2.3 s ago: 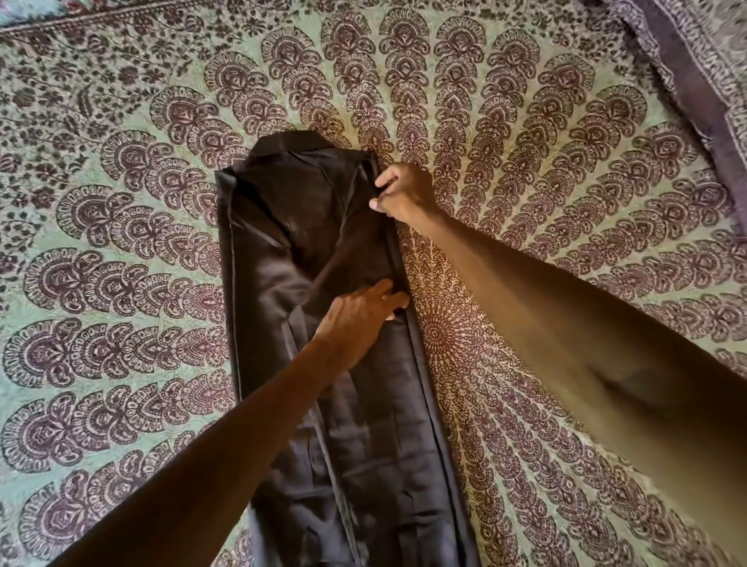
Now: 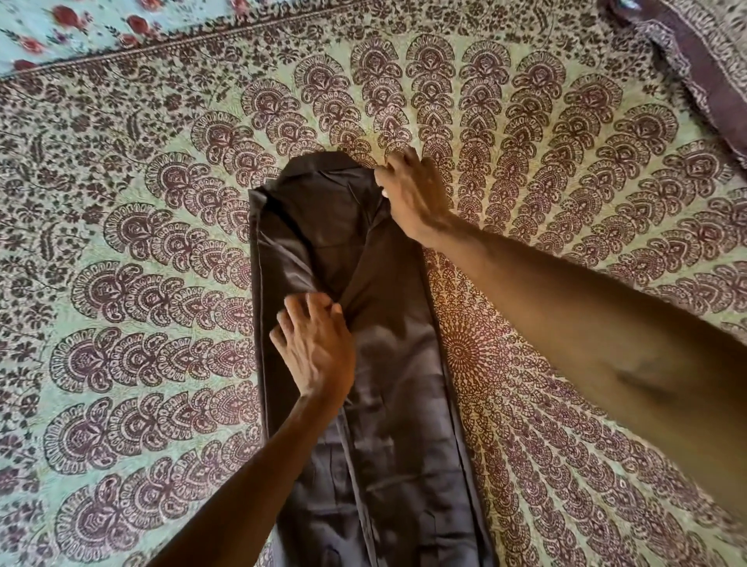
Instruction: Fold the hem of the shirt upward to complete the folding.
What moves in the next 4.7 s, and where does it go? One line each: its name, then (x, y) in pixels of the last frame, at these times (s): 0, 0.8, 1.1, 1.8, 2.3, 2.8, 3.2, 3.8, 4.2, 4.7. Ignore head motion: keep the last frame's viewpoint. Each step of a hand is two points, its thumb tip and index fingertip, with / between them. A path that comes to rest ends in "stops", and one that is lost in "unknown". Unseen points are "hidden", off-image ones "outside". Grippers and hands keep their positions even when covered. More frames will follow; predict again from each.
dark brown collared shirt: (362, 374) (370, 391) (373, 397) (378, 414) (375, 416) (366, 414) stops
left hand: (335, 310)/(327, 307) (370, 343)/(359, 305) (375, 343)/(370, 302) (387, 398)/(386, 351) (390, 403)/(388, 353) (390, 447)/(380, 398) (400, 554)/(396, 500) outside/(416, 566) outside outside
right hand: (398, 188)/(386, 174) (417, 316)/(427, 314) (420, 324)/(428, 325) (424, 331)/(430, 323) (438, 346)/(427, 331) (434, 386)/(440, 355) (446, 477)/(464, 428) outside outside outside

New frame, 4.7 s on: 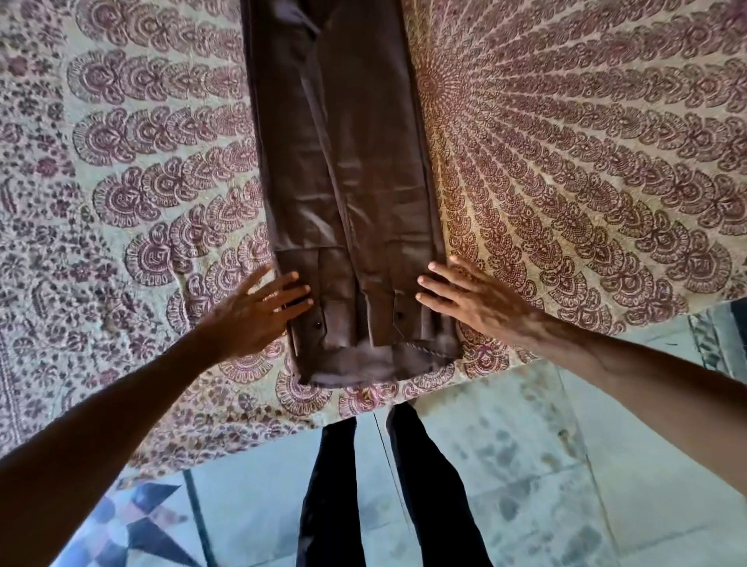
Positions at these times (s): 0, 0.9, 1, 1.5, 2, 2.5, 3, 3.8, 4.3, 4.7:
dark brown collared shirt: (348, 181) (339, 88) (345, 99) (341, 100) (337, 92) (340, 92) (340, 99) (345, 103) (338, 74) (330, 30)
left hand: (282, 322)/(308, 297) (264, 80)/(275, 87) (279, 81)/(282, 103) (253, 90)/(264, 116) (247, 71)/(259, 107) (257, 134)/(264, 148) (261, 174)/(257, 183) (239, 136)/(273, 111) (250, 39)/(261, 35) outside/(240, 7)
right hand: (462, 297)/(423, 286) (412, 80)/(401, 70) (401, 78)/(400, 86) (400, 57)/(411, 77) (410, 60)/(414, 66) (412, 113)/(423, 117) (419, 142)/(426, 146) (431, 107)/(410, 104) (403, 27)/(396, 25) outside

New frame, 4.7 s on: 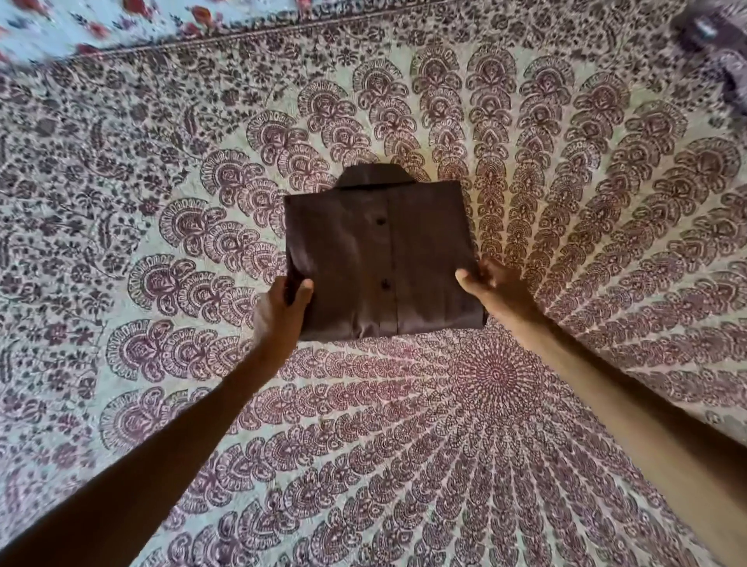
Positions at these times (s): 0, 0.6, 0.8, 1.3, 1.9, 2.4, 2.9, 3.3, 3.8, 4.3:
dark brown collared shirt: (382, 257) (380, 254) (380, 251) (379, 254) (378, 252) (398, 292) (634, 452) (416, 406) (412, 409) (386, 413)
left hand: (310, 279)/(300, 286) (298, 273)/(286, 276) (297, 271)/(286, 275) (285, 276)/(274, 285) (327, 273)/(276, 266) (341, 295)/(326, 294) (368, 402)/(380, 393) (289, 382)/(318, 393) (339, 400)/(300, 390) (304, 381)/(281, 370)
right hand: (457, 270)/(464, 278) (469, 262)/(472, 262) (472, 261)/(473, 264) (469, 264)/(485, 257) (424, 261)/(466, 249) (463, 296)/(462, 282) (489, 477)/(513, 497) (322, 441)/(338, 414) (488, 356)/(505, 348) (497, 406)/(496, 407)

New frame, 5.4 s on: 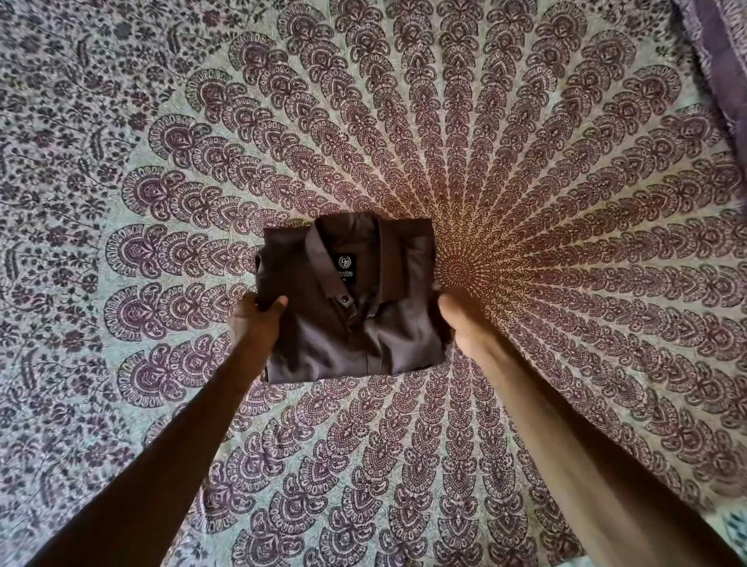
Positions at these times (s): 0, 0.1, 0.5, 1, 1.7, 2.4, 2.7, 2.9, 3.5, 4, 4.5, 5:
dark brown collared shirt: (350, 302) (348, 299) (348, 300) (349, 300) (347, 298) (354, 296) (353, 291) (355, 290) (356, 289) (354, 286) stops
left hand: (283, 296)/(267, 302) (276, 293)/(263, 303) (272, 292)/(271, 306) (275, 291)/(267, 303) (258, 286)/(266, 303) (260, 281)/(266, 292) (274, 267)/(260, 269) (277, 258)/(268, 271) (295, 237)/(299, 243) (274, 220)/(274, 244) (270, 243)/(270, 259) (256, 285)/(265, 308)
right hand: (429, 295)/(419, 303) (432, 271)/(411, 290) (423, 318)/(408, 318) (442, 322)/(429, 315) (403, 292)/(398, 313) (430, 270)/(431, 282) (432, 253)/(427, 269) (429, 242)/(429, 265) (427, 236)/(419, 246) (425, 217)/(429, 241) (430, 239)/(431, 249) (442, 270)/(441, 282)

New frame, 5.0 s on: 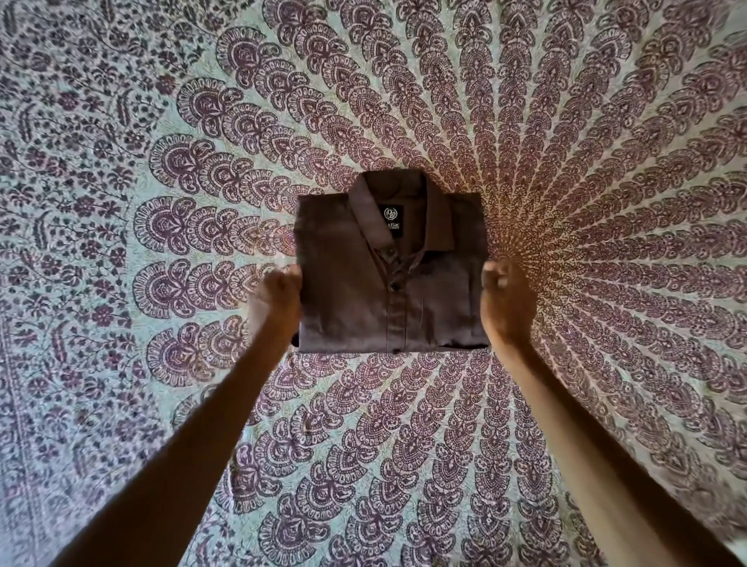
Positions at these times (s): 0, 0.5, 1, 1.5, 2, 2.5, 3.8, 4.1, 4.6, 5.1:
dark brown collared shirt: (391, 269) (393, 269) (392, 273) (392, 275) (395, 277) (393, 281) (388, 269) (388, 269) (389, 270) (332, 444)
left hand: (290, 267)/(297, 291) (303, 319)/(297, 321) (302, 314)/(302, 329) (301, 308)/(293, 314) (305, 315)/(296, 334) (314, 325)/(304, 344) (365, 283)/(338, 246) (355, 255)/(325, 221) (331, 264)/(313, 265) (241, 428)/(226, 404)
right hand: (491, 259)/(486, 272) (480, 304)/(475, 318) (483, 317)/(478, 333) (487, 317)/(481, 334) (492, 324)/(481, 333) (492, 329)/(482, 339) (428, 274)/(458, 242) (438, 260)/(468, 233) (437, 281)/(451, 276) (404, 434)/(426, 397)

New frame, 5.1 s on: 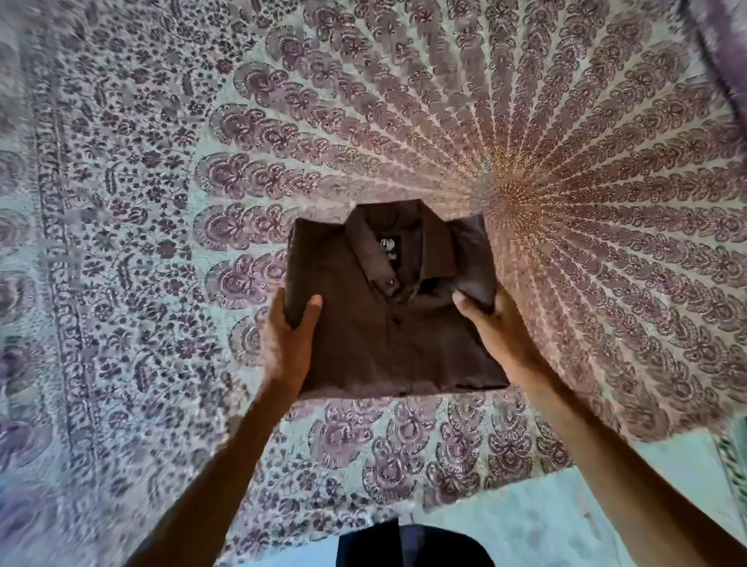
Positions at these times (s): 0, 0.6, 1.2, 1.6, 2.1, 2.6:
dark brown collared shirt: (394, 304) (161, 529) (106, 509) (106, 513) (84, 527) (84, 527)
left hand: (321, 293)/(303, 283) (53, 558)/(55, 532) (17, 528)/(28, 522) (13, 544)/(12, 537) (70, 495)/(35, 459) (105, 555)/(74, 505)
right hand: (451, 294)/(460, 284) (246, 495)/(264, 462) (160, 491)/(201, 466) (169, 492)/(212, 460) (146, 499)/(181, 418) (146, 538)/(181, 476)

